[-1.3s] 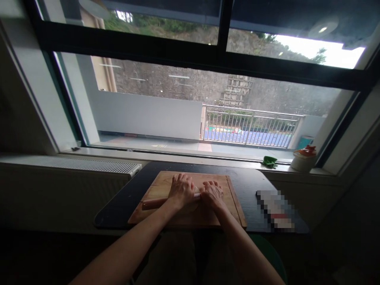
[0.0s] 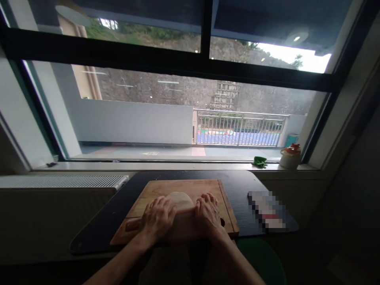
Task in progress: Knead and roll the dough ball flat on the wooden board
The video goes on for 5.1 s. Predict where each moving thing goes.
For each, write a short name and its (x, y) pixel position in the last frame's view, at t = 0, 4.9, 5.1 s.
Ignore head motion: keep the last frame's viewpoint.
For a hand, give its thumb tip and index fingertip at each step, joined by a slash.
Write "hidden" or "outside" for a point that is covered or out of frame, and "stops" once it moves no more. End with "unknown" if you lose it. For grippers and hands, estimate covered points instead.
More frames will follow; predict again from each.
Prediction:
wooden rolling pin: (173, 216) (182, 202) (177, 204)
right hand: (200, 203)/(198, 204) (192, 217)/(191, 202) (191, 223)/(190, 205)

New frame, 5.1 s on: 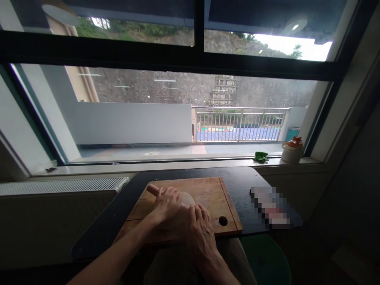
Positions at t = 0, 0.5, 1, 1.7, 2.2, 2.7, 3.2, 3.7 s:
wooden rolling pin: (178, 204) (177, 201) (180, 195) (177, 197) (177, 191) (177, 197) (177, 190) (177, 194)
left hand: (180, 196)/(181, 198) (178, 191)/(177, 194) (184, 182)/(181, 184) (180, 187)/(178, 191) (182, 179)/(179, 180) (183, 187)/(180, 184) (185, 176)/(180, 178) (183, 185)/(180, 185)
right hand: (192, 223)/(190, 205) (191, 204)/(193, 202) unknown

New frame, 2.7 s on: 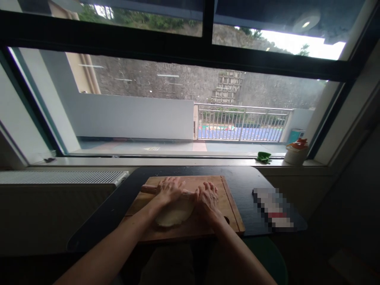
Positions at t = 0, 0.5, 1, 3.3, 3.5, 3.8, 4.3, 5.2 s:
wooden rolling pin: (178, 194) (178, 187) (178, 191) (175, 197) (175, 199) (165, 201) (154, 209) (151, 214)
pale round of dough: (177, 209) (176, 209) (177, 209) (170, 208) (172, 209) (175, 207) (173, 214) (171, 215)
left hand: (184, 184)/(181, 181) (186, 173)/(181, 175) (185, 182)/(181, 182) unknown
right hand: (199, 189)/(199, 189) (201, 178)/(201, 182) (199, 187)/(198, 189) (184, 214)/(177, 199) (182, 218)/(174, 201) (176, 214)/(169, 203) (163, 183)/(167, 185) (161, 186)/(165, 181)

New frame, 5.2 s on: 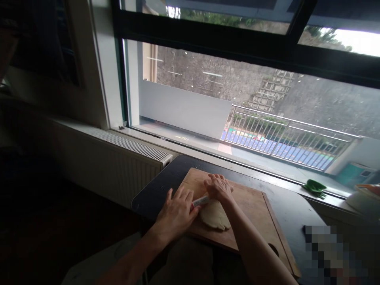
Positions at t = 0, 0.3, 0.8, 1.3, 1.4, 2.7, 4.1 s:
wooden rolling pin: (196, 203) (196, 203) (186, 212) (182, 208) (185, 211) (188, 215) (199, 209)
left hand: (199, 206)/(196, 194) (198, 207)/(195, 199) (169, 227)/(170, 226) (166, 222)/(171, 217) (167, 225)/(173, 216) (174, 232)/(186, 212) (201, 211)/(202, 203)
right hand: (207, 180)/(208, 176) (201, 175)/(205, 171) (206, 185)/(204, 180) (200, 180)/(198, 177) (204, 184)/(201, 180) (206, 190)/(199, 182) (214, 176)/(213, 175)

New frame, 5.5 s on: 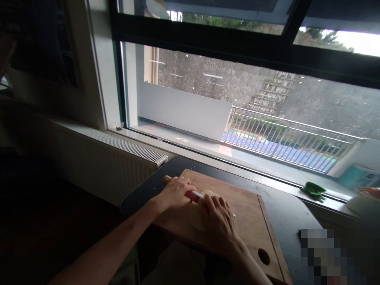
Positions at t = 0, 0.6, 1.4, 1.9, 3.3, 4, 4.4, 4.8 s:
wooden rolling pin: (197, 196) (245, 224) (242, 222) (242, 234) (240, 220) (242, 236) (240, 223) (240, 217)
pale round of dough: (203, 210) (205, 210) (211, 213) (210, 214) (209, 212) (213, 215) (211, 212) (210, 213)
left hand: (192, 200)/(198, 195) (244, 202)/(238, 199) (233, 195)/(228, 190) (227, 213)/(227, 204) (226, 194)/(220, 189) (225, 215)/(225, 202) (227, 196)/(221, 197) (229, 185)/(225, 188)
right hand: (208, 205)/(206, 198) (263, 245)/(254, 231) (263, 221)/(262, 229) (269, 234)/(264, 236) (252, 208)/(250, 201) (260, 231)/(258, 216) (253, 212)/(251, 203) (249, 202)/(249, 197)

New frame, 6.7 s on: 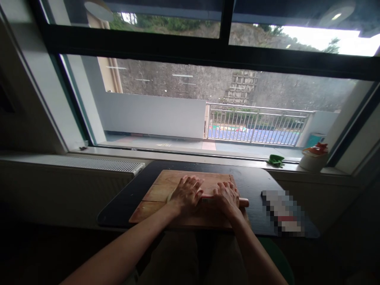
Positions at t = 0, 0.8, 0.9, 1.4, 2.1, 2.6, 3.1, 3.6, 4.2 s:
wooden rolling pin: (211, 200) (213, 188) (213, 188) (211, 189) (210, 193) stops
pale round of dough: (183, 203) (187, 196) (187, 195) (185, 198) (183, 201) stops
left hand: (203, 191)/(205, 182) (202, 170)/(198, 172) (203, 171)/(200, 172) (202, 170)/(198, 171) (198, 176)/(198, 177) (199, 178)/(195, 177) (197, 178)/(194, 177) (198, 177)/(193, 176) (196, 174)/(192, 175)
right hand: (218, 189)/(218, 187) (218, 176)/(218, 177) (218, 177)/(218, 177) (216, 177)/(217, 178) (216, 183)/(216, 185) (215, 179)/(216, 180) (215, 180)/(216, 182) (215, 181)/(216, 183) (215, 180)/(216, 180)

